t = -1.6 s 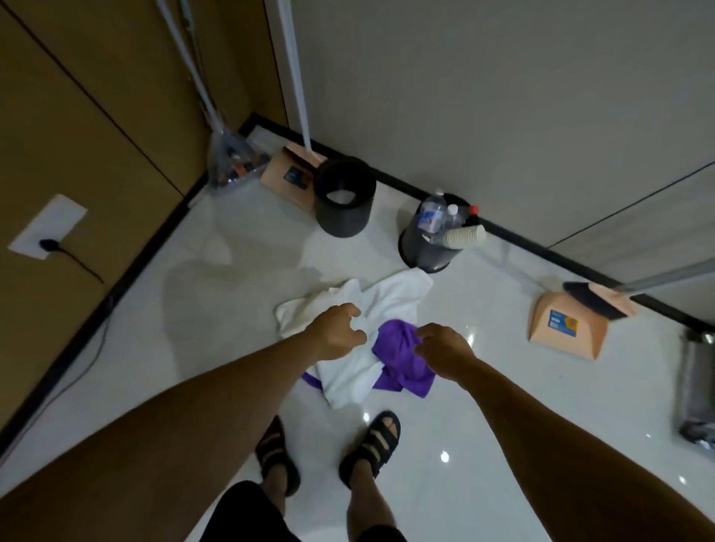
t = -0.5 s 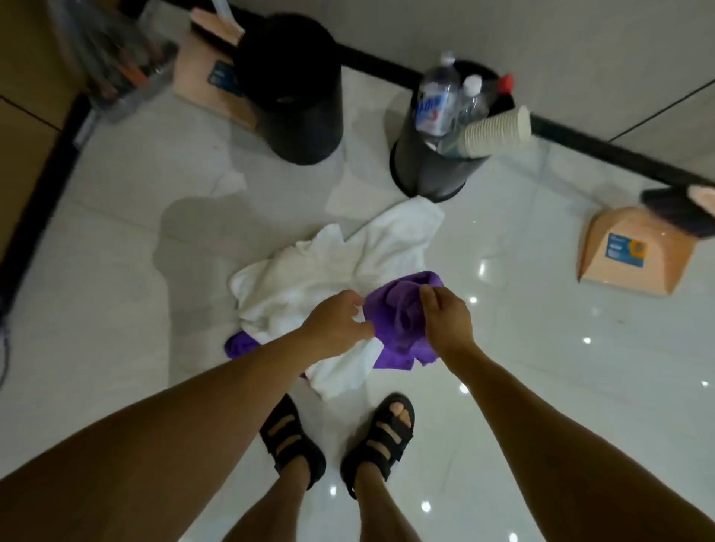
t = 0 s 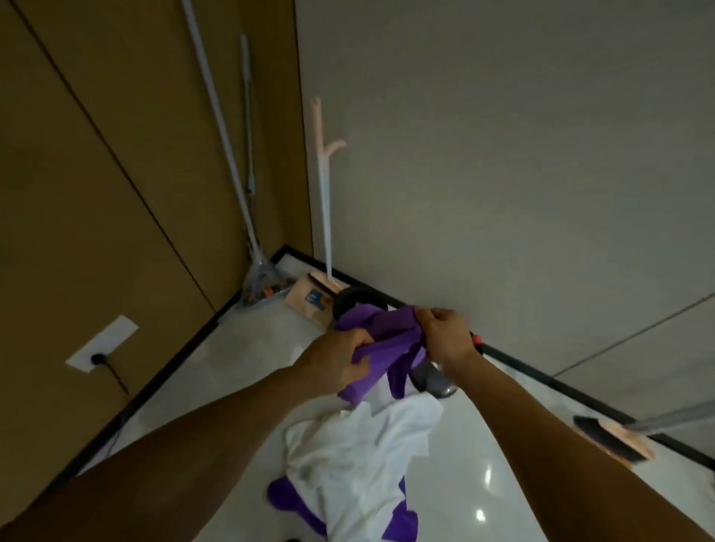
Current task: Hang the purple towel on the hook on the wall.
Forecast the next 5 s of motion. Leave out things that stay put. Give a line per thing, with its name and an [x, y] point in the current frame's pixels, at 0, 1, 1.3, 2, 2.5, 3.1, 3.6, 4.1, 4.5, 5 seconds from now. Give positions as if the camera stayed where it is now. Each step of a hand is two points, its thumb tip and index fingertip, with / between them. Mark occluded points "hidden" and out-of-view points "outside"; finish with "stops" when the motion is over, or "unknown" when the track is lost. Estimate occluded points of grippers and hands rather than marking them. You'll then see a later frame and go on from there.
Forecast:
purple towel: [382, 346] [166, 309] [16, 353] outside outside outside outside outside outside outside
left hand: [370, 360]/[371, 348] outside outside unknown
right hand: [415, 307]/[414, 329] [298, 229]/[318, 245] [199, 123]/[218, 140] outside outside outside outside outside/[107, 251] outside/[54, 244] [13, 209]/[91, 225]

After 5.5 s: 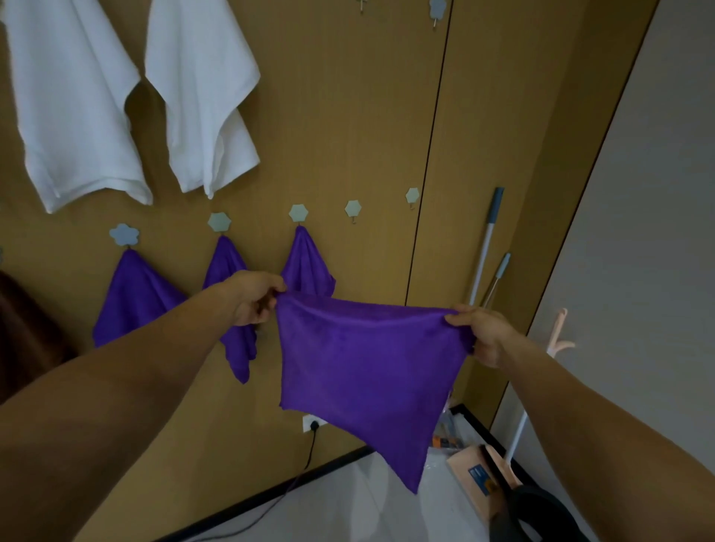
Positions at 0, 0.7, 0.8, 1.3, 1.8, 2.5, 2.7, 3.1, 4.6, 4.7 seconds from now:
purple towel: [371, 371] [377, 360] [377, 363] [374, 385] [372, 342] [359, 290] [361, 277] [357, 253] [361, 280] [360, 282]
left hand: [283, 295]/[280, 291] [267, 304]/[282, 291] [265, 306]/[280, 295] [331, 311]/[322, 315] [320, 280]/[322, 275] [356, 231]/[355, 242] [355, 222]/[355, 229] [344, 207]/[339, 220] [351, 246]/[356, 246] [351, 248]/[354, 249]
right hand: [443, 323]/[444, 312] [463, 296]/[466, 280] [462, 297]/[465, 279] [471, 303]/[471, 300] [446, 279]/[436, 273] [383, 235]/[385, 239] [368, 230]/[375, 234] [364, 209]/[366, 211] [365, 246]/[363, 249] [363, 247]/[362, 251]

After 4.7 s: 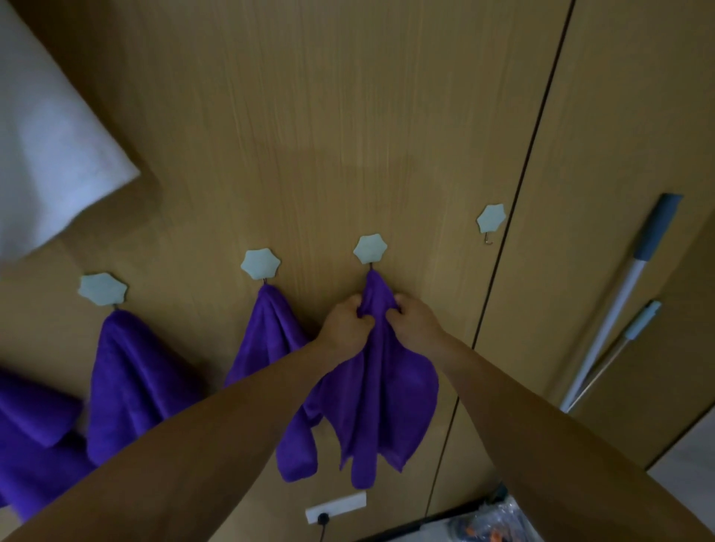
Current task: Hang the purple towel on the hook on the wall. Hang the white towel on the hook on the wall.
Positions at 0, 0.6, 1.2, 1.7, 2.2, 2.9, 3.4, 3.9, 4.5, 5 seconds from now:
purple towel: [380, 380] [373, 414] stops
left hand: [366, 316]/[372, 316] [381, 370]/[352, 334] outside outside outside outside outside unknown
right hand: [390, 311]/[387, 321] [405, 372]/[437, 332] outside outside outside outside outside unknown

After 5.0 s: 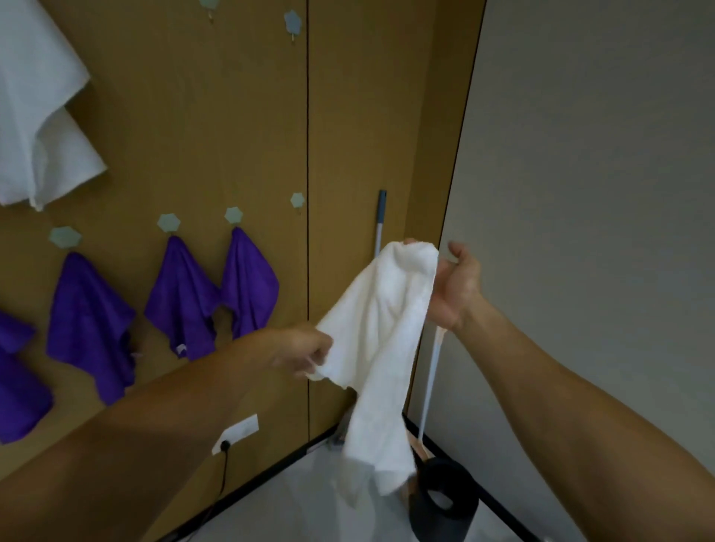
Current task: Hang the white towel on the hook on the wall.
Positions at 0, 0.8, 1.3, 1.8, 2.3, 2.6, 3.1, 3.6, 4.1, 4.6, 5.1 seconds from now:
white towel: [382, 346] [350, 359] [342, 347] [332, 352] [320, 348] [310, 354] [305, 359] [316, 356] [321, 375] [288, 340] [213, 304]
left hand: [330, 353]/[327, 360] [289, 304]/[304, 308] [261, 272]/[268, 271] [229, 255]/[222, 257] [222, 247]/[219, 244] [218, 247]/[219, 239] [212, 261]/[215, 250] [205, 278]/[197, 264] [206, 291]/[196, 306] [169, 244]/[170, 243] [190, 244]/[183, 244]
right hand: [442, 240]/[404, 247] [423, 259]/[418, 261] [424, 285]/[424, 285] [447, 281]/[448, 263] [439, 284]/[428, 281] [394, 305]/[390, 307] [407, 302]/[410, 304] [404, 281]/[404, 294] [397, 289]/[410, 288] [372, 239]/[367, 237] [246, 221]/[267, 233]

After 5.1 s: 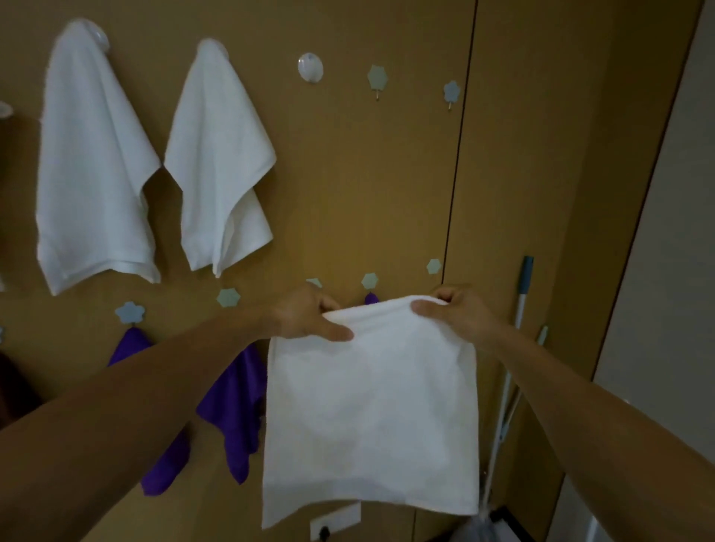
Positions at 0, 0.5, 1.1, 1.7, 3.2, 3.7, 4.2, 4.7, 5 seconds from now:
white towel: [374, 408] [341, 264] [325, 177] [319, 171] [323, 167] [384, 173] stops
left hand: [355, 331]/[348, 330] [331, 171]/[332, 178] [300, 40]/[298, 59] [305, 72]/[301, 89] [313, 163]/[304, 157] [324, 301]/[318, 312] outside outside outside
right hand: [412, 305]/[431, 318] [367, 186]/[376, 193] [335, 52]/[342, 56] [324, 80]/[331, 85] [328, 169]/[331, 166] [360, 296]/[374, 295] outside outside outside

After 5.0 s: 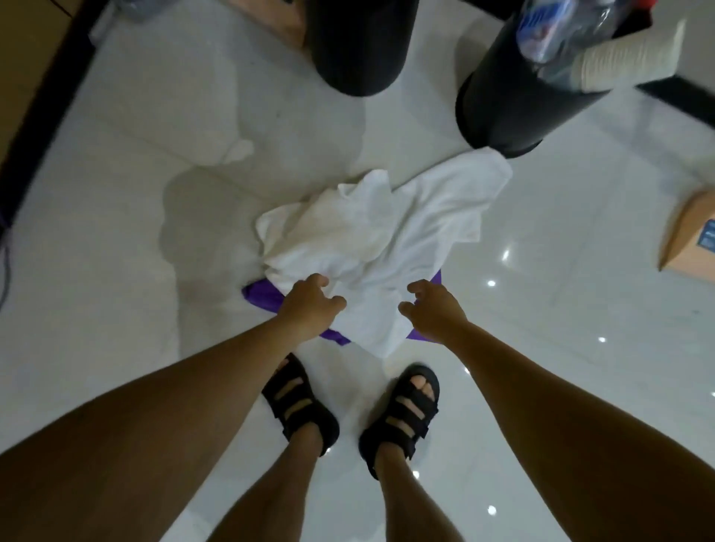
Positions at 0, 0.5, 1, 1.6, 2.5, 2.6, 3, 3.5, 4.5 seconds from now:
left hand: [339, 296]/[324, 278] [339, 304]/[328, 275] [307, 173]/[291, 167] unknown
right hand: [400, 303]/[408, 286] [389, 307]/[390, 299] [406, 57]/[366, 74] unknown

